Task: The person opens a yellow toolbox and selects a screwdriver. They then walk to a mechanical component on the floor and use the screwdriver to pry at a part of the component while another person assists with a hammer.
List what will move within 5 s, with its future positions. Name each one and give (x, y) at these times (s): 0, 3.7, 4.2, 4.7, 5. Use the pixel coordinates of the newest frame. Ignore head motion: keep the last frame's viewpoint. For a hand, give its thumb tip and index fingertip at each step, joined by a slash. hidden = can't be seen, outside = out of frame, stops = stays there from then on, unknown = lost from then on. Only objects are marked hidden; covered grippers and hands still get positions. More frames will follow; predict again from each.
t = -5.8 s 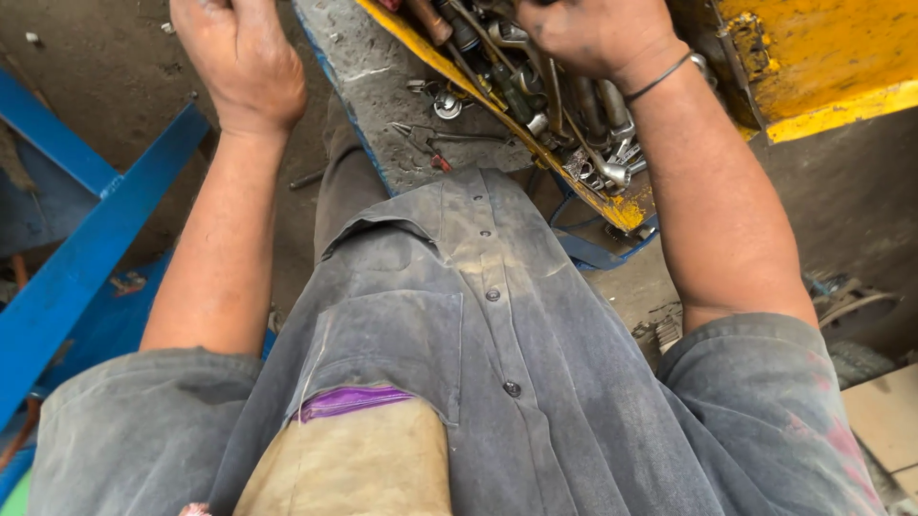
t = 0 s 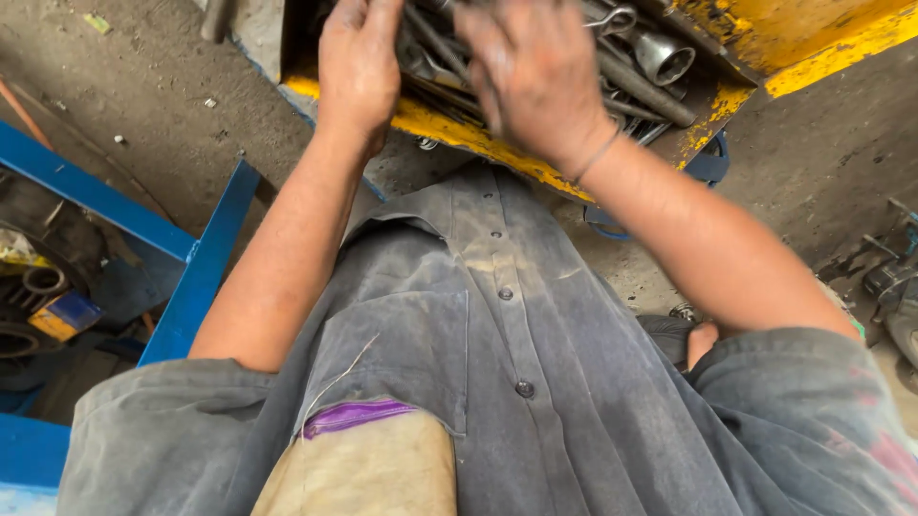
right hand: (480, 83)/(478, 48) (421, 164)/(438, 97) (458, 101)/(432, 78) (441, 59)/(458, 52) (472, 64)/(465, 59)

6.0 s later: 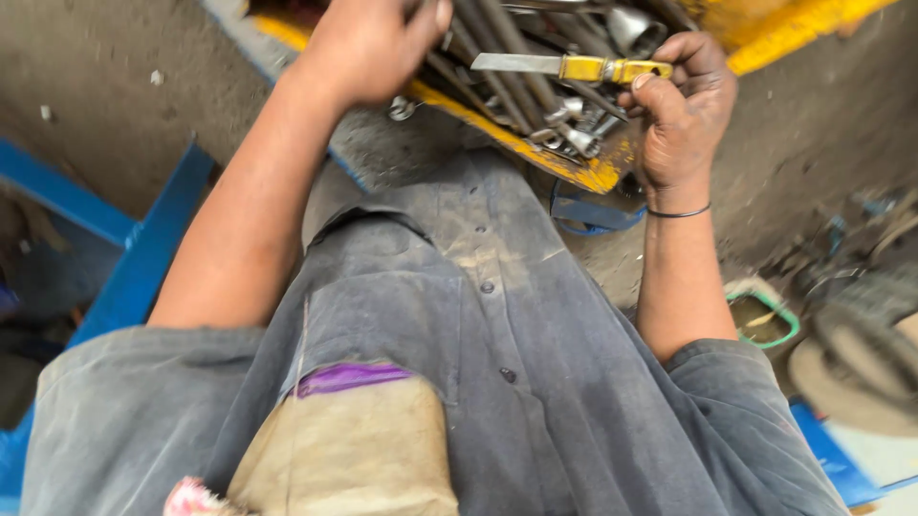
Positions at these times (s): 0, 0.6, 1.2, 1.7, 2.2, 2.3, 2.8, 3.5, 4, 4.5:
yellow metal toolbox with hinged lid: (775, 22) (775, 22) outside (559, 63) (433, 116) stops
yellow-handled flat-blade tool: (574, 67) (628, 166) (634, 141) (802, 238) (583, 189) (552, 194) (475, 227) (445, 188) (427, 145) (437, 161)
round silver padlock: (402, 107) (402, 107) (402, 107) (402, 107) (402, 107) (402, 107) (387, 130) (468, 242) (442, 212) (442, 214)
left hand: (444, 7)/(431, 8) (450, 125)/(412, 93) outside (440, 113)/(409, 133) (334, 141)/(315, 134) (336, 129)/(320, 120) (366, 105)/(352, 63) (408, 200)/(398, 171) (387, 166)/(381, 140) (388, 176)/(401, 144)
right hand: (645, 72)/(660, 54) (681, 149)/(663, 146) (618, 117)/(603, 130) (793, 206)/(773, 215) (568, 184)/(575, 177) (532, 189)/(539, 184) (457, 223)/(466, 219) (430, 184)/(432, 185) (416, 134)/(414, 144) (419, 152)/(417, 161)

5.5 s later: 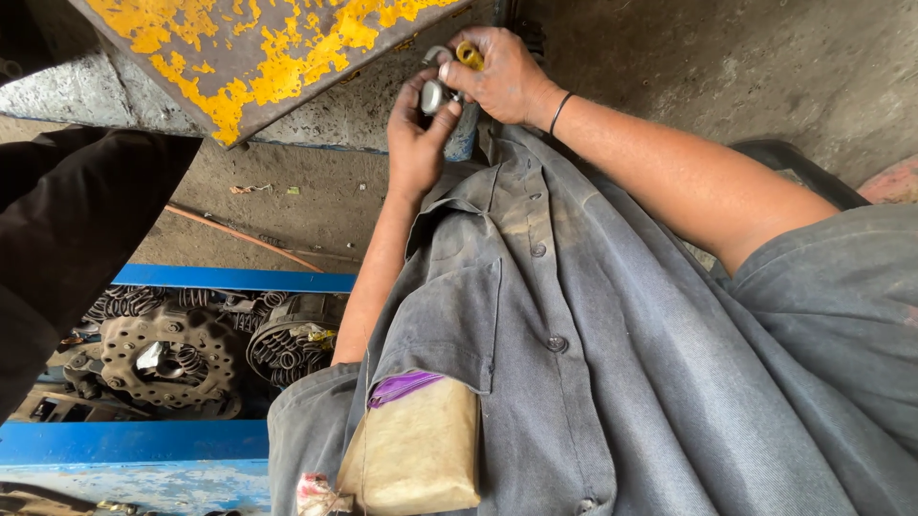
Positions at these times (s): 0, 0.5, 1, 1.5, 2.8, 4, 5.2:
yellow-handled flat-blade tool: (470, 56) (476, 76) (479, 77) (476, 71) (424, 46) hidden (449, 51)
round silver padlock: (433, 96) (443, 105) (452, 112) (430, 110) (379, 84) hidden (426, 57)
left hand: (458, 107)/(438, 71) (461, 116)/(447, 84) (457, 127)/(453, 97) (445, 119)/(435, 87) (393, 80)/(385, 76) (385, 35)/outside (407, 10)/outside
right hand: (444, 72)/(445, 69) (469, 90)/(460, 69) (474, 93)/(468, 83) (468, 80)/(463, 65) (409, 57)/(427, 61) (446, 66)/(446, 39) (437, 68)/(446, 39)

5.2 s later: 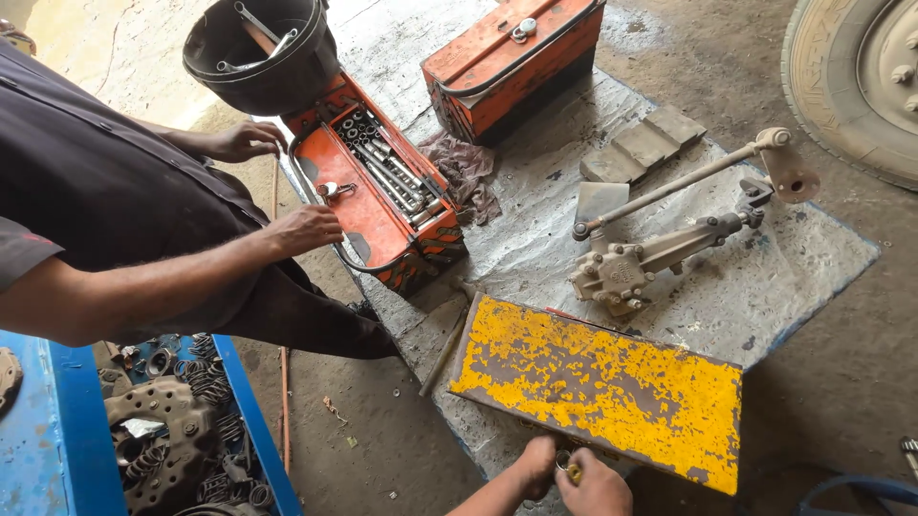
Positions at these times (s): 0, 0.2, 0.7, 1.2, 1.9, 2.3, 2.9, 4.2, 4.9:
yellow-handled flat-blade tool: (572, 472) (584, 473) (579, 471) (574, 469) outside outside hidden outside hidden
left hand: (571, 430)/(586, 438) (575, 431)/(586, 443) (570, 434)/(584, 445) (571, 436)/(580, 448) (488, 435)/(498, 451) outside outside outside unknown
right hand: (559, 473)/(575, 464) (559, 459)/(571, 487) (557, 454)/(556, 470) (557, 464)/(568, 473) outside outside outside outside outside

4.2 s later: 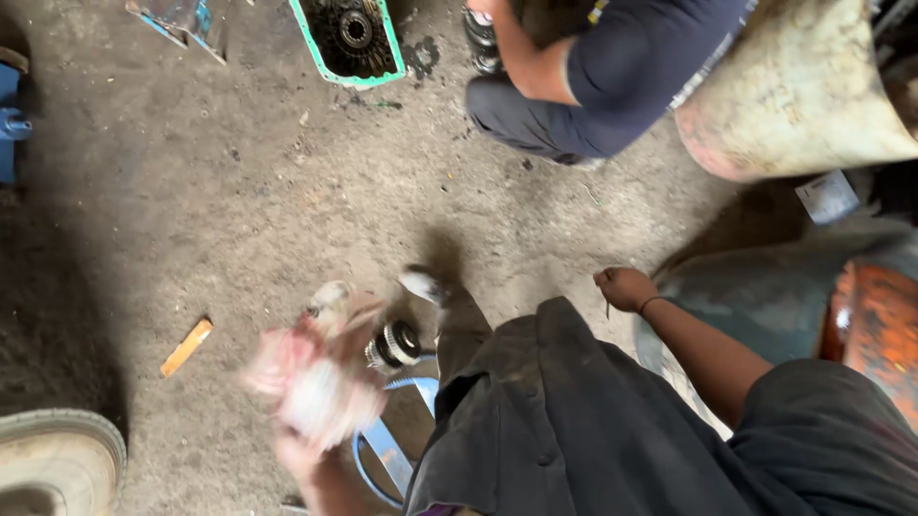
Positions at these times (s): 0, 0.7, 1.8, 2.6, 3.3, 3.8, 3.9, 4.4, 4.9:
pink and white patterned rag: (318, 373) (177, 142) outside outside outside hidden hidden hidden hidden
left hand: (307, 399)/(312, 389) (115, 123)/(155, 113) outside/(119, 4) outside outside outside outside outside outside
right hand: (591, 273)/(600, 281) (345, 159)/(362, 141) outside outside outside outside outside outside outside

